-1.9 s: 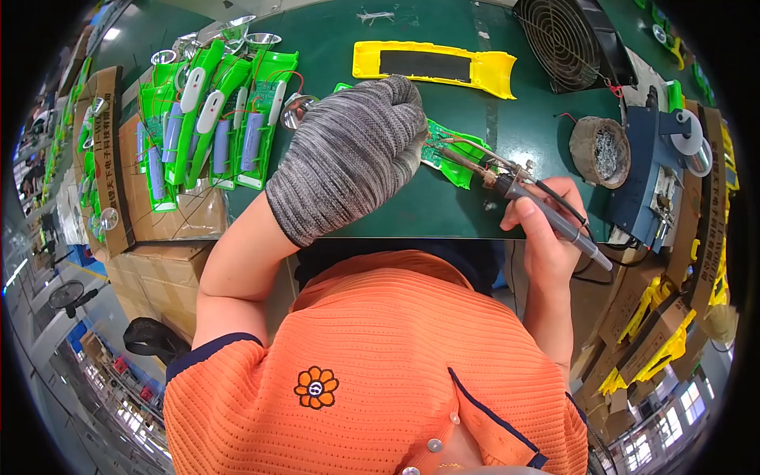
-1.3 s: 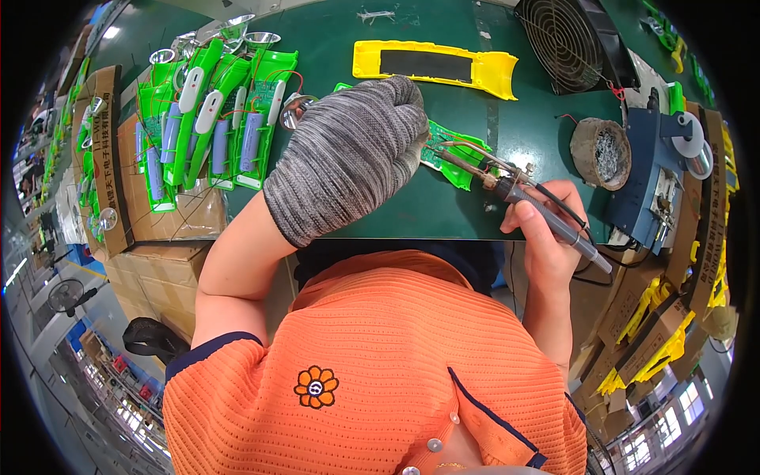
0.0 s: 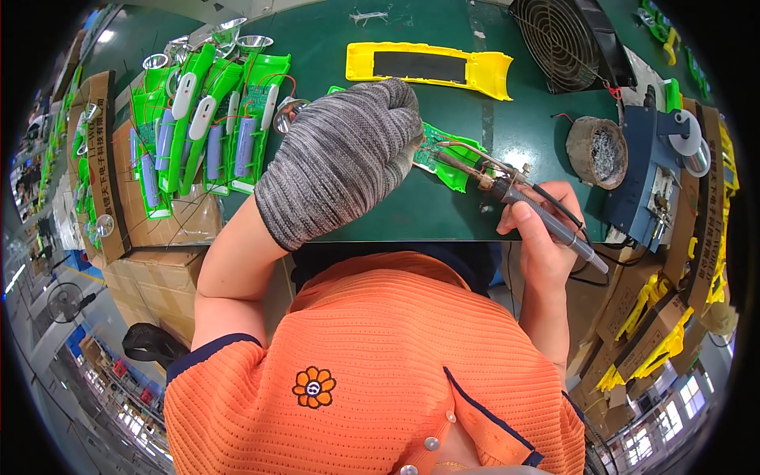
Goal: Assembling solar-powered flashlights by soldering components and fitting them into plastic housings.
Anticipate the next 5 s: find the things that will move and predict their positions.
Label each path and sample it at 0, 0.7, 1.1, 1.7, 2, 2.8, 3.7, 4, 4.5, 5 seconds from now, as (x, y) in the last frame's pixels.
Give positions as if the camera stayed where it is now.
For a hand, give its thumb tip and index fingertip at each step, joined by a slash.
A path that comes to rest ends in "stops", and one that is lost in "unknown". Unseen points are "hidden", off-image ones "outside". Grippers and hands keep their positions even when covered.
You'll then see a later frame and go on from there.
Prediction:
soldering iron with grey handle: (519, 199) (517, 203) (521, 204) (621, 247) (622, 251) (632, 256) (639, 251) (652, 270) (675, 280) (690, 271)
green flashlight housing with circuit board: (413, 140) (414, 139) (415, 139) (401, 138) (407, 133) (407, 125) stops
left hand: (402, 144)/(406, 132) (405, 147)/(411, 133) (406, 146)/(411, 134) (397, 144)/(401, 136) (400, 142)/(405, 135) (394, 131)/(397, 128) (387, 135)/(395, 131) (389, 136)/(396, 129) (390, 137)/(393, 130) (397, 136)/(399, 129)
right hand: (515, 205)/(528, 196) (512, 206)/(523, 197) (519, 211)/(531, 201) (621, 247)/(622, 243) (625, 249)/(626, 246) (635, 250)/(634, 245) (644, 243)/(641, 242) (658, 261)/(656, 261) (684, 281)/(681, 277) (697, 269)/(694, 266)

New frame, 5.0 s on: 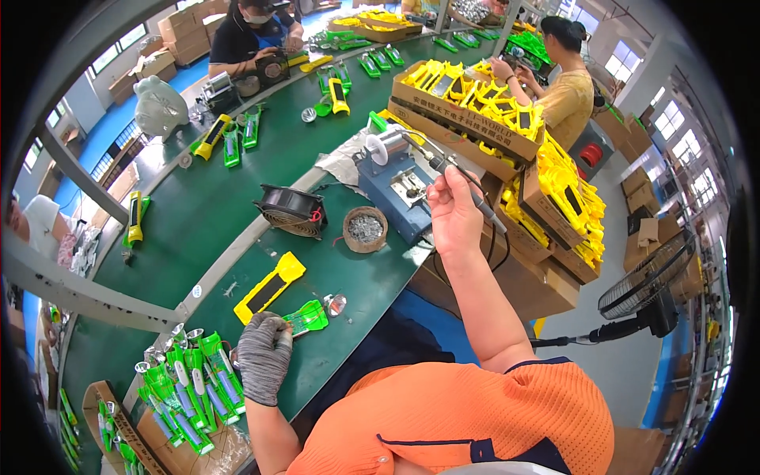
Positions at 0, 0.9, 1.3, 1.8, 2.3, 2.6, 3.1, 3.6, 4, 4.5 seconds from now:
soldering iron with grey handle: (455, 178) (441, 175) (439, 178) (441, 179) (446, 169) (443, 171) (442, 173) (433, 182) (422, 222) (395, 224)
right hand: (453, 171)/(455, 172) (440, 166)/(444, 166) (439, 171)/(441, 170) (440, 169)/(443, 171) (443, 161)/(449, 164) (440, 164)/(448, 167) (439, 166)/(447, 172) (434, 172)/(434, 177) (420, 216)/(423, 216) (413, 215)/(388, 217)

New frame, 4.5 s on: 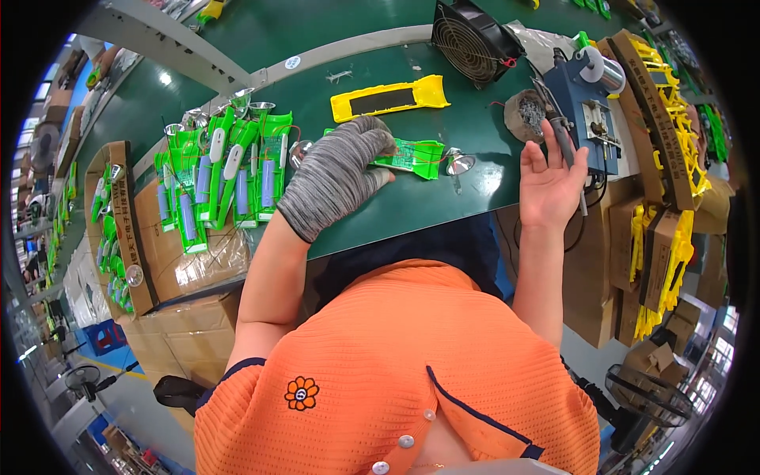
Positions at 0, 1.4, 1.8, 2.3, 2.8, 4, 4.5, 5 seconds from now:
soldering iron with grey handle: (563, 140) (536, 121) (539, 117) (549, 124) (550, 119) (552, 126) stops
pair of green flashlight housings: hidden hidden hidden outside outside (63, 236) (91, 205) hidden
left hand: (390, 172)/(389, 147) (387, 146)/(391, 117) outside outside outside (105, 209)/(80, 192) (107, 220)/(92, 198) (108, 227)/(109, 202)
right hand: (586, 150)/(561, 128) (555, 144)/(545, 135) (555, 150)/(545, 148) (566, 162)/(553, 149) (562, 154)/(548, 147) (528, 152)/(525, 156) (533, 155)/(530, 157) (515, 160)/(517, 159)

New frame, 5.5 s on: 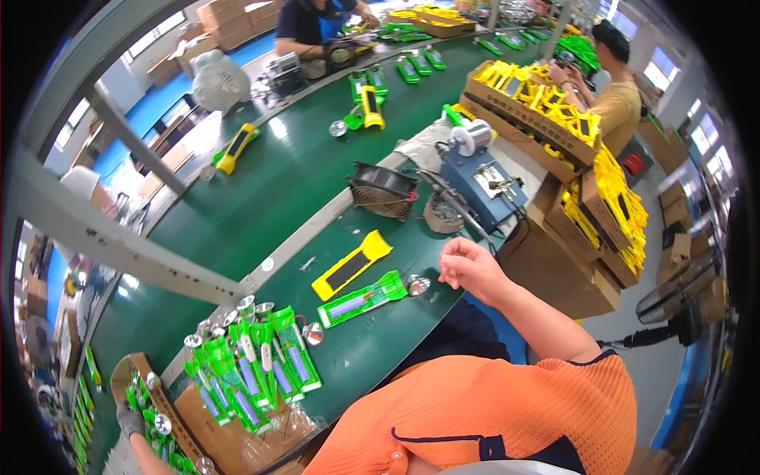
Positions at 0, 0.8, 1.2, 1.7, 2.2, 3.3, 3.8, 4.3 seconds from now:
soldering iron with grey handle: (458, 210) (458, 210) (458, 210) (458, 210) (458, 210) (459, 214) (468, 212) (513, 218)
left hand: (129, 405)/(129, 402) (122, 401)/(118, 394) (136, 394)/(129, 385) (128, 407)/(121, 405) (272, 366)/(266, 349) (399, 320)/(397, 318) stops
right hand: (446, 257)/(446, 257) (637, 225)/(623, 160) (634, 224)/(621, 175) (640, 212)/(621, 169) (636, 205)/(625, 175) (474, 223)/(467, 224) (484, 226)/(479, 224) (524, 234)/(524, 224)

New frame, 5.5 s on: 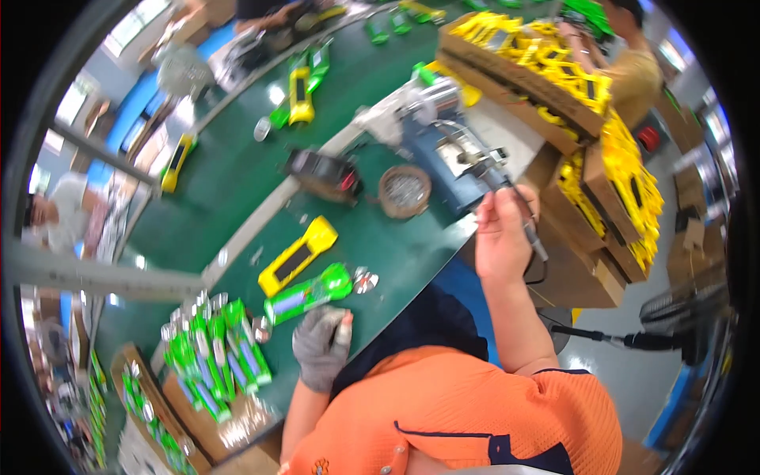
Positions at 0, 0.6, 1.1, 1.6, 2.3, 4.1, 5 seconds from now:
soldering iron with grey handle: (501, 190) (454, 234) (355, 290) (342, 285) stops
left hand: (349, 317)/(345, 316) (317, 301)/(307, 283) (315, 292)/(311, 283) (316, 295)/(313, 289) (315, 296)/(313, 291) unknown
right hand: (505, 198)/(514, 190) (497, 214)/(496, 208) (409, 279)/(413, 259) (397, 282)/(399, 263) (389, 289)/(391, 273) (393, 283)/(395, 267) (387, 286)/(391, 271)

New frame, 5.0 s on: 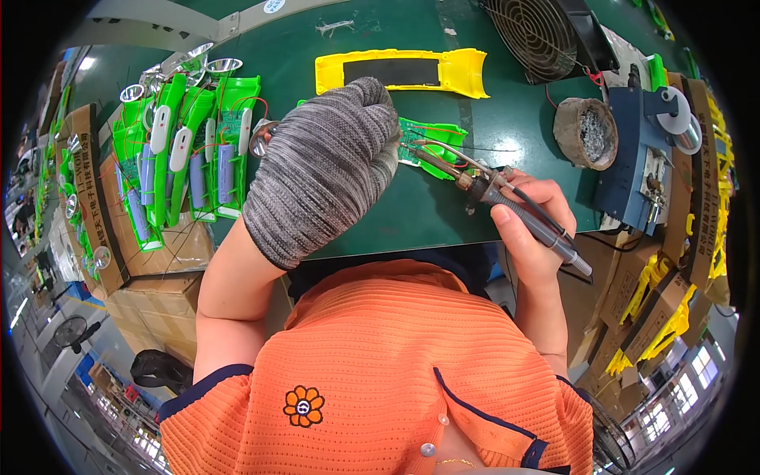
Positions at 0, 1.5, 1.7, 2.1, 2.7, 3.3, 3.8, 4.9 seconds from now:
soldering iron with grey handle: (503, 205) (509, 207) (509, 206) (503, 205) (502, 203) (503, 205) (505, 204) (591, 207)
right hand: (489, 208)/(508, 197) (508, 212)/(516, 199) (506, 210)/(513, 196) (500, 209)/(511, 196) (495, 209)/(509, 197) (498, 212)/(511, 198) (502, 213)/(514, 200) (596, 220)/(600, 207)

